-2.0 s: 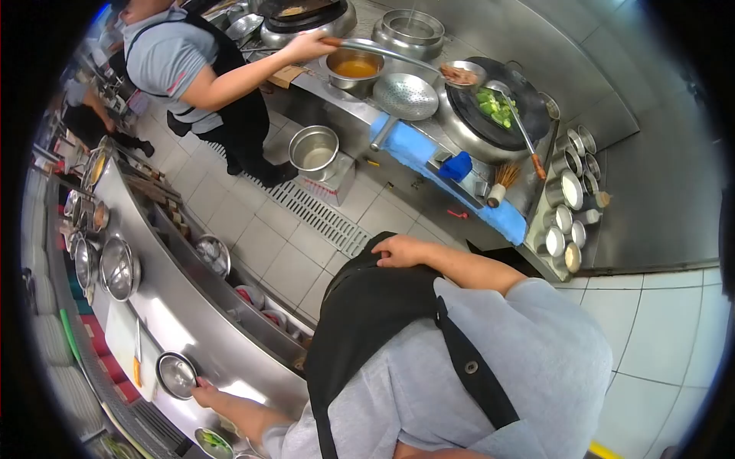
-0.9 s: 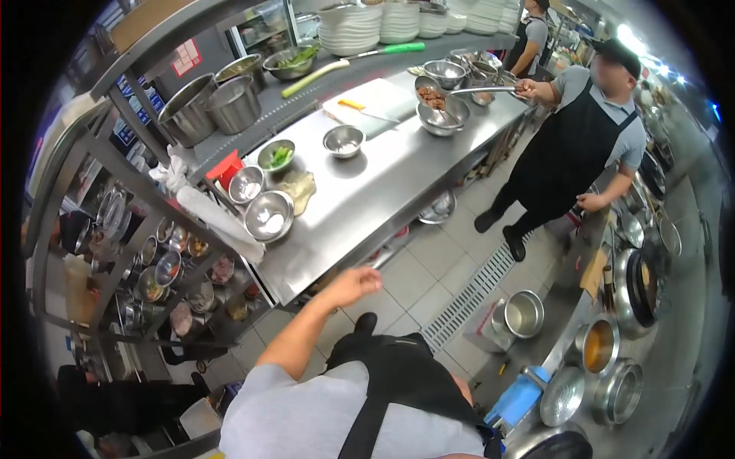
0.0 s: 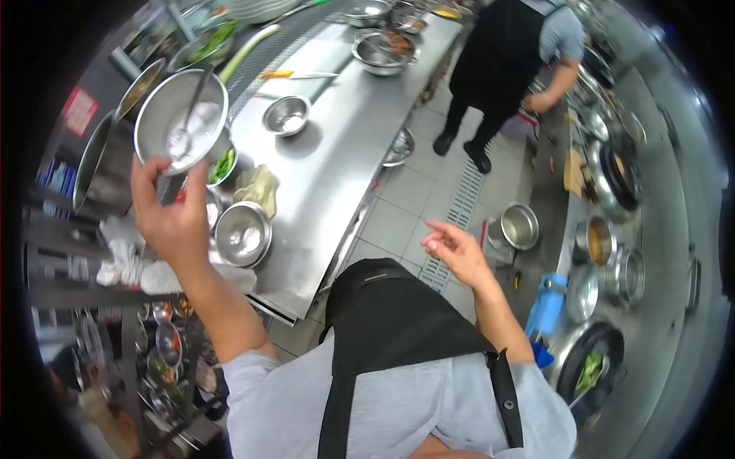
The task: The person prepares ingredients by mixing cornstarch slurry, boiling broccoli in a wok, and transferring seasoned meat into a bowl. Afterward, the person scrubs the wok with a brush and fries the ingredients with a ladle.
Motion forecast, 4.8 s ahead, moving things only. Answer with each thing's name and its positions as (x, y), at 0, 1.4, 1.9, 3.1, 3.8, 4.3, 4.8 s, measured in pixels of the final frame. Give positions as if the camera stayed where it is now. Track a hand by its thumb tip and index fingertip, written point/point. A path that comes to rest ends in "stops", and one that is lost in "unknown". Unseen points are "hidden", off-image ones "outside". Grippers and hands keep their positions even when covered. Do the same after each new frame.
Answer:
steel bowl of cornstarch slurry: (181, 120) (569, 373) (570, 374) (585, 361) (565, 337) (523, 260) (145, 118)
small metal spoon: (188, 117) (556, 373) (577, 376) (580, 372) (587, 361) (525, 267) hidden
left hand: (194, 160)/(165, 161) (558, 368)/(573, 363) (561, 370)/(575, 364) (574, 360)/(586, 355) (553, 341)/(562, 330) (505, 281)/(502, 264) (144, 145)/(129, 144)
right hand: (427, 241)/(424, 220) (560, 380)/(561, 375) (578, 385)/(579, 381) (578, 388)/(580, 383) (586, 376)/(588, 372) (548, 313)/(548, 304) (440, 244)/(437, 231)

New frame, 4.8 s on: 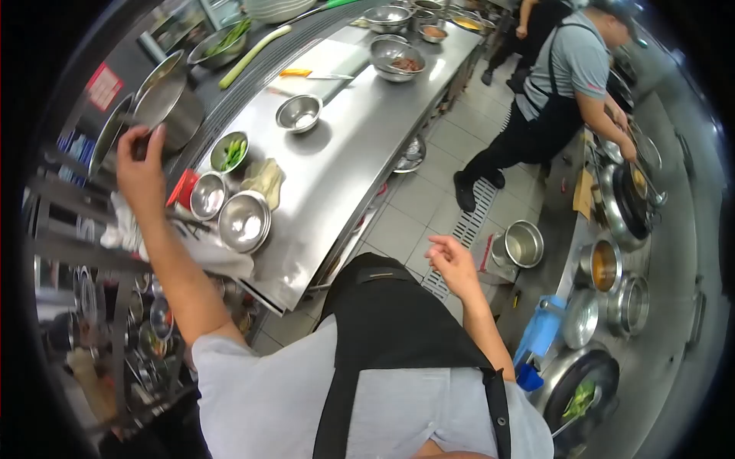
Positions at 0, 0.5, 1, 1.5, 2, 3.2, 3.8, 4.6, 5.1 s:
long ladle with wooden handle: (565, 426) (565, 426) (565, 426) (566, 422) (572, 438) (571, 447) (574, 424) (574, 424) (573, 432)
large perforated steel skimmer: (580, 318) (580, 318) (580, 318) (579, 328) (574, 321) (594, 354) (594, 354) (578, 327) (582, 330)
left hand: (155, 126)/(143, 124) (335, 202)/(322, 170) (373, 227)/(367, 207) (545, 326)/(554, 318) (543, 312)/(547, 300) (569, 417)/(570, 412) (570, 415)/(575, 413) (553, 318)/(549, 305) (566, 322)/(574, 311)
right hand: (429, 249)/(428, 236) (432, 274)/(434, 263) (559, 424)/(564, 425) (524, 447)/(528, 445) (549, 441)/(551, 449) (546, 450)/(550, 454) (546, 441)/(549, 435) (544, 436)/(548, 437) (549, 438)/(552, 438)

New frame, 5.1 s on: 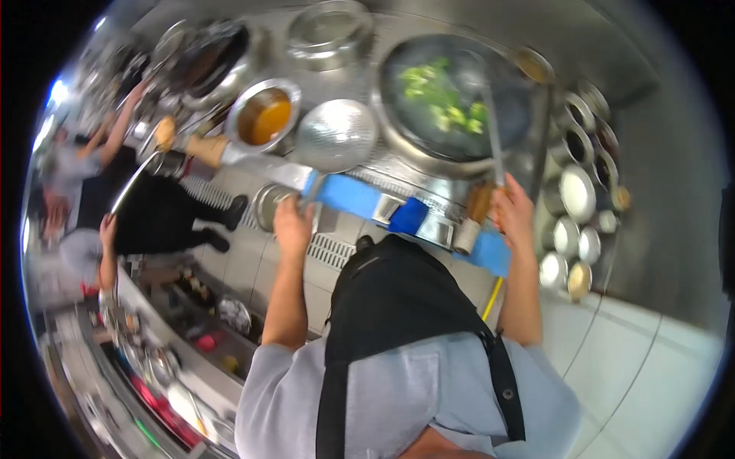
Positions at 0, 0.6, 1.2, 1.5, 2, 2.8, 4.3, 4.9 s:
small steel mixing bowl: (224, 429) (224, 429) (224, 429) (224, 429) (224, 429) (229, 429) (207, 396) (209, 394)
long ladle with wooden handle: (494, 132) (467, 121) (461, 150) (461, 150) (461, 150) hidden hidden hidden
left hand: (309, 202)/(293, 192) (332, 324)/(325, 323) (285, 342)/(278, 338) (254, 403)/(244, 406) (251, 409)/(245, 412) (230, 446)/(231, 447) (189, 410)/(196, 417) (170, 391)/(174, 394)
right hand: (494, 190)/(500, 171) (493, 188)/(493, 158) (406, 267)/(400, 247) (394, 289)/(391, 278) (323, 307)/(326, 298) (247, 283)/(250, 279) (154, 360)/(154, 361) (148, 354)/(147, 349)

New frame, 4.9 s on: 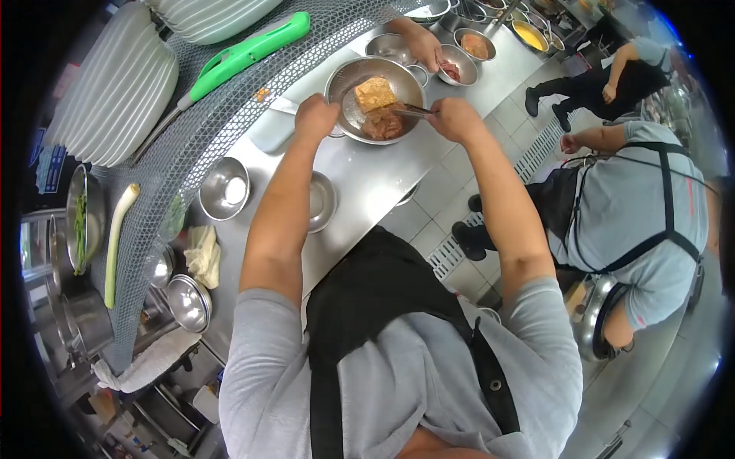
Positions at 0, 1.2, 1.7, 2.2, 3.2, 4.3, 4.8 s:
two-handled steel colander: (374, 100) (273, 133) (274, 138) (266, 142) (251, 118) (228, 109) (271, 169)
metal tongs: (410, 110) (319, 213) (295, 153) (295, 137) (293, 98) (324, 69) (316, 165)
golden fried food block: (373, 93) (276, 131) (274, 126) (266, 139) (270, 106) (303, 78) (300, 75)
brown seasoned meat pieces: (381, 123) (269, 156) (308, 210) stops
left hand: (330, 103)/(321, 105) (219, 149)/(220, 146) (223, 163)/(220, 167) (223, 172)/(224, 172) (214, 135)/(208, 136) (195, 141)/(186, 135) (228, 204)/(223, 207)
right hand: (425, 115)/(433, 111) (329, 220)/(329, 212) (306, 166)/(310, 152) (307, 145)/(317, 138) (301, 102)/(309, 99) (331, 86)/(337, 78) (322, 179)/(324, 163)

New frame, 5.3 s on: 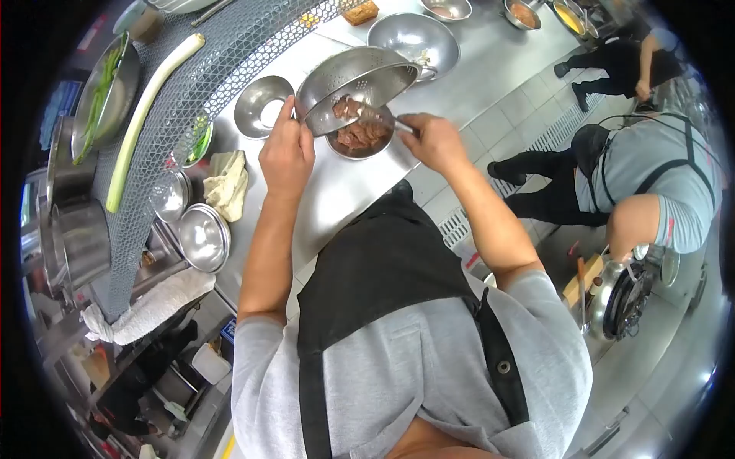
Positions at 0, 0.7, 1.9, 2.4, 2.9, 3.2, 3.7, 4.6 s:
small steel mixing bowl: (359, 135) (359, 135) (474, 94) (489, 35) stops
two-handled steel colander: (356, 87) (341, 63) (408, 42) stops
metal tongs: (385, 119) (381, 133) (533, 155) (523, 124) (413, 35) (414, 54) stops
brown seasoned meat pieces: (359, 132) (375, 123) (483, 93) (489, 37) (489, 37) (489, 37) (489, 37) hidden
left hand: (299, 120)/(292, 131) (292, 89)/(285, 92) (459, 92)/(453, 97) (463, 103)/(457, 98) (350, 179)/(343, 161) (352, 193)/(348, 175) (362, 233)/(375, 221) (449, 389)/(466, 385)
right hand: (399, 128)/(400, 114) (416, 144)/(414, 126) (536, 166)/(538, 160) (528, 136)/(526, 129) (456, 49)/(468, 32) (424, 209)/(431, 193) (394, 332)/(404, 319) (419, 447)/(420, 446)

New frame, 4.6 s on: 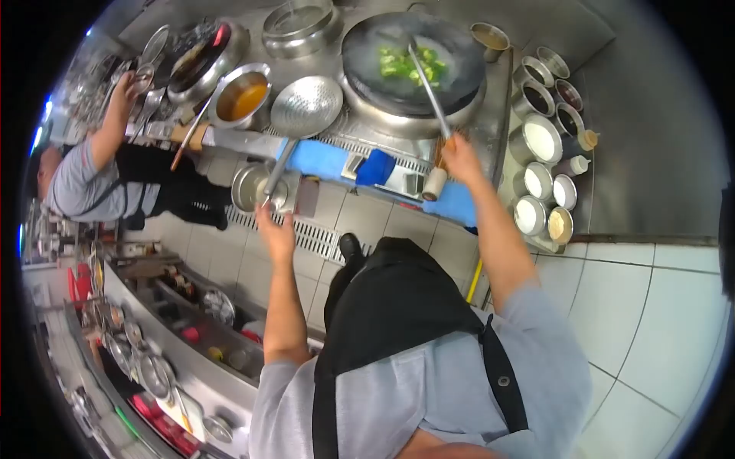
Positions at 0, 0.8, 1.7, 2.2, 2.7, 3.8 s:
long ladle with wooden handle: (428, 90) (421, 79) (468, 67) (447, 85) (448, 111) (448, 111)
broccoli florets: (411, 64) (404, 59) (422, 52) (404, 72) stops
left hand: (289, 211)/(268, 200) (369, 111)/(369, 91) (412, 98)/(405, 96) (392, 162)/(374, 144) (330, 298)/(346, 287) (293, 415)/(278, 417)
right hand: (442, 148)/(445, 142) (428, 123)/(429, 126) (472, 114)/(479, 94) (480, 130)/(482, 103) (334, 301)/(329, 290) (381, 328)/(374, 319)

